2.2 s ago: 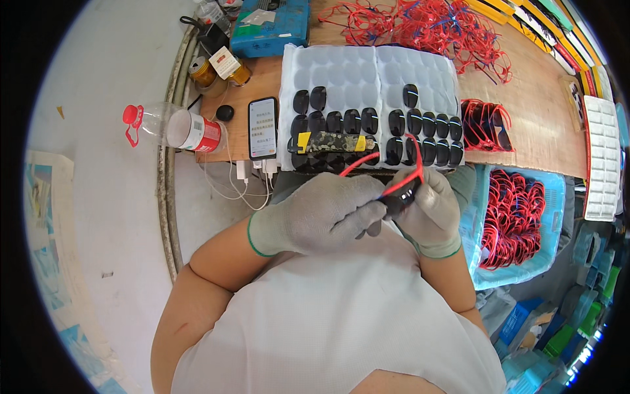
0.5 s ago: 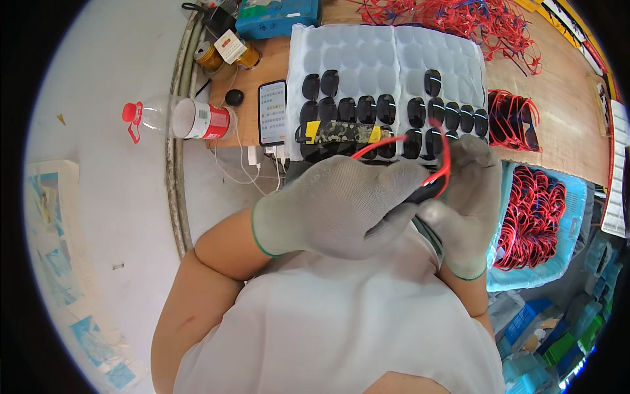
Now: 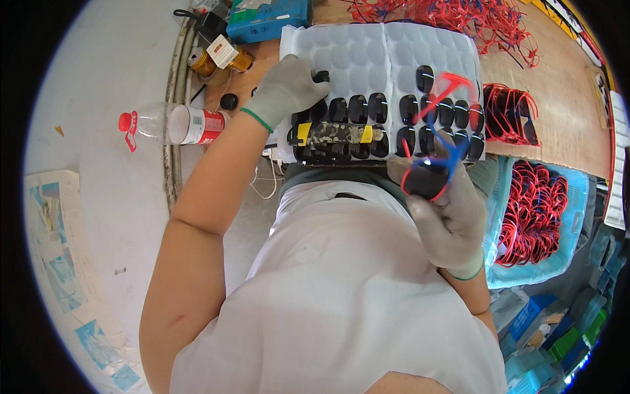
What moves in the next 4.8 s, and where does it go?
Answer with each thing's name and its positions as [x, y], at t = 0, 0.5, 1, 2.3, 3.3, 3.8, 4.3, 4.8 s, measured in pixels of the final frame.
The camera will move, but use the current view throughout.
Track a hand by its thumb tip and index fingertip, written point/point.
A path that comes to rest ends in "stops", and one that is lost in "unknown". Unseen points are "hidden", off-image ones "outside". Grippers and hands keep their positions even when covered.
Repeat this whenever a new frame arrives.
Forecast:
red and blue sunglasses frame: [443, 148] [425, 184] [403, 187] [402, 198] [463, 166] [522, 125] [515, 121] [522, 121]
red and blue sunglasses frame: hidden hidden hidden hidden hidden [352, 2] outside outside
dark sunglass lens: [426, 180] [422, 205] hidden hidden hidden hidden hidden hidden
dark sunglass lens: [321, 79] [394, 164] [392, 182] [391, 180] [456, 181] hidden hidden hidden
left hand: [326, 87]/[307, 76] [386, 165]/[388, 151] [373, 166]/[385, 168] [373, 201]/[388, 188] [407, 63]/[415, 53] outside outside outside
right hand: [422, 197]/[427, 141] [419, 200]/[421, 164] [404, 205]/[388, 197] [395, 211]/[395, 212] [449, 189]/[459, 183] [537, 122]/[534, 122] [524, 113]/[521, 121] [538, 110]/[534, 117]

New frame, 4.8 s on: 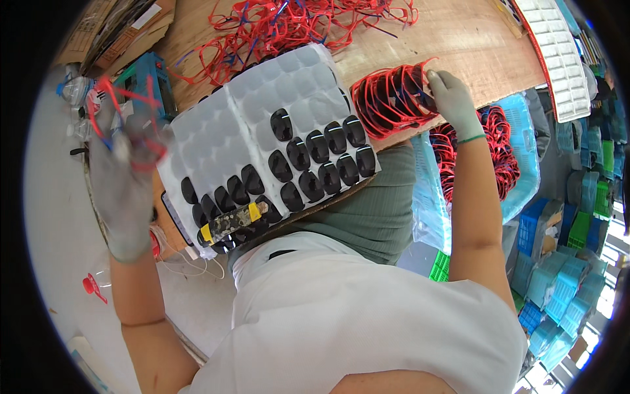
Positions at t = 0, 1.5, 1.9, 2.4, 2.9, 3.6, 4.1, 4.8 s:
red and blue sunglasses frame: [123, 120] [287, 289] [283, 284] [272, 270] [280, 282] [264, 245] [317, 263] [289, 280]
dark sunglass lens: [282, 125] [314, 268] [301, 268] [303, 247] [308, 257] [301, 252] [326, 265] hidden
dark sunglass lens: [189, 191] [189, 191] [189, 191] [189, 191] [189, 191] [186, 188] [168, 214] [277, 280]
left hand: [112, 139]/[125, 106] [282, 305]/[297, 298] [279, 304]/[283, 293] [269, 294]/[275, 282] [279, 307]/[272, 285] [192, 181]/[178, 183] [188, 205]/[183, 200] [252, 283]/[268, 265]
right hand: [432, 72]/[432, 79] [308, 291]/[290, 279] [300, 275]/[287, 281] [298, 281]/[285, 276] [291, 297]/[289, 294] [304, 292]/[281, 258] [314, 283]/[296, 252] [302, 287]/[286, 283]

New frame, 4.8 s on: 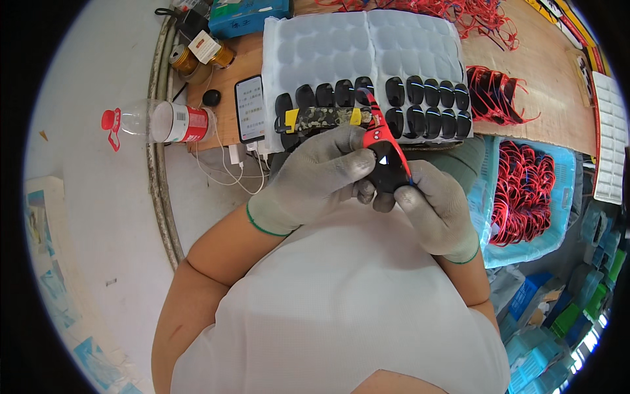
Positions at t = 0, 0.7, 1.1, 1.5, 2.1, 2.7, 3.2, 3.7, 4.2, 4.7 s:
red and blue sunglasses frame: [399, 172] [401, 181] [388, 179] [400, 177] [411, 172] [440, 188] [488, 117] [509, 99] [506, 103] [511, 99]
dark sunglass lens: [387, 167] [390, 177] [380, 178] [391, 177] [393, 160] [424, 169] [472, 117] hidden hidden hidden
left hand: [365, 153]/[379, 150] [387, 160]/[382, 169] [373, 161]/[365, 169] [385, 161]/[371, 172] [377, 161]/[384, 166] [421, 196]/[413, 189] [454, 135]/[448, 116] [500, 139]/[515, 115] [488, 140]/[499, 113] [499, 135]/[504, 112]
right hand: [403, 190]/[385, 180] [396, 194]/[399, 188] [386, 199]/[386, 191] [396, 196]/[392, 189] [400, 184]/[397, 186] [422, 202]/[422, 194] [486, 145]/[489, 132] [513, 99]/[509, 96] [505, 112]/[498, 100] [503, 104]/[500, 106]

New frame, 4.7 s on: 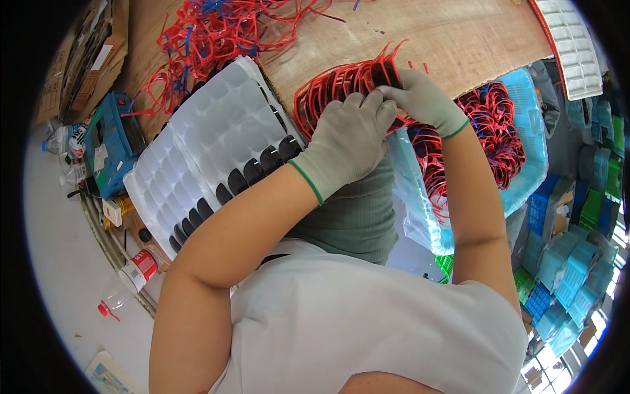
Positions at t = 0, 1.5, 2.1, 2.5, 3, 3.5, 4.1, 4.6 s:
red and blue sunglasses frame: [388, 77] [375, 74] stops
left hand: [386, 140]/[382, 105] [209, 174]/[203, 152] [232, 288]/[230, 282] [243, 297]/[238, 292] [235, 305]/[229, 301] [211, 315]/[208, 310] [240, 303]/[236, 300] [233, 299]/[230, 292]
right hand: [379, 91]/[382, 89] [400, 108]/[407, 101] [315, 180]/[330, 174] [304, 143]/[319, 127] [304, 149]/[319, 129] [298, 172]/[297, 141] [300, 147]/[292, 124] [311, 141]/[309, 117]

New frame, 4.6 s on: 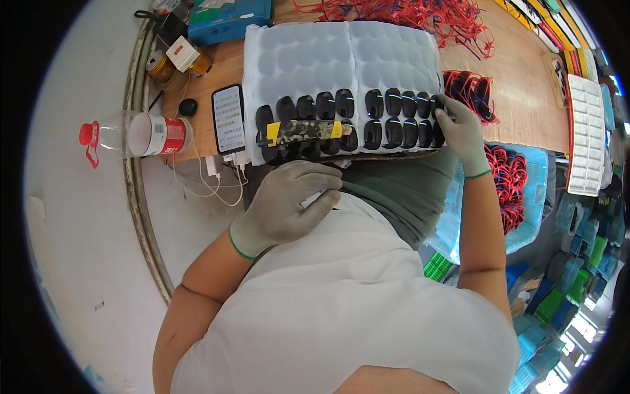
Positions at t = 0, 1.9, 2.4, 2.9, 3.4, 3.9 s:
red and blue sunglasses frame: hidden outside outside [327, 94] [312, 133] [365, 163]
dark sunglass lens: hidden [464, 101] [459, 114] [460, 138] [438, 128] [389, 170]
left hand: [333, 195]/[335, 186] outside outside [290, 108]/[317, 97] [324, 115]/[314, 79] [362, 191]/[372, 151]
right hand: [439, 111]/[440, 98] [464, 122]/[464, 106] [449, 127]/[454, 114] [446, 151]/[456, 131] [436, 136]/[449, 104] [399, 181]/[410, 145]

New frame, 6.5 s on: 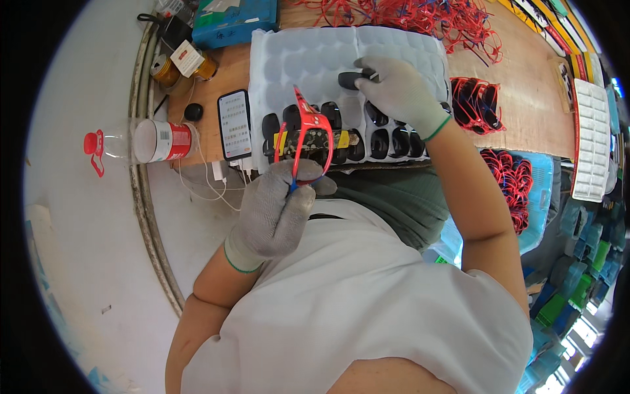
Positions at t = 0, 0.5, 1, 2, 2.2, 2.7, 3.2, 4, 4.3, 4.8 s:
red and blue sunglasses frame: [300, 172] [305, 182] [345, 197] [383, 215] [387, 226] [379, 236] [411, 229] [454, 163] [446, 180] [420, 192]
dark sunglass lens: [351, 80] [351, 82] [351, 82] [351, 82] [351, 82] [351, 82] [351, 82] [346, 83] [358, 80] [400, 182]
dark sunglass lens: [376, 113] [375, 111] [359, 206] [392, 213] [394, 225] [394, 237] [418, 231] [448, 183] [446, 194] hidden
left hand: [297, 188]/[313, 169] [308, 201]/[319, 179] [329, 210]/[345, 190] [363, 235]/[380, 218] [361, 243]/[376, 229] [355, 245]/[363, 233] [365, 248]/[400, 206] [346, 93]/[341, 73] [357, 91]/[349, 82] [402, 184]/[392, 160]
right hand: [359, 82]/[360, 65] [379, 113]/[389, 104] [366, 214]/[373, 188] [411, 203]/[391, 214] [412, 206]/[392, 216] [402, 243]/[395, 232] [399, 248]/[396, 237] [436, 196]/[462, 137] [427, 201]/[440, 164] [400, 208]/[402, 187]

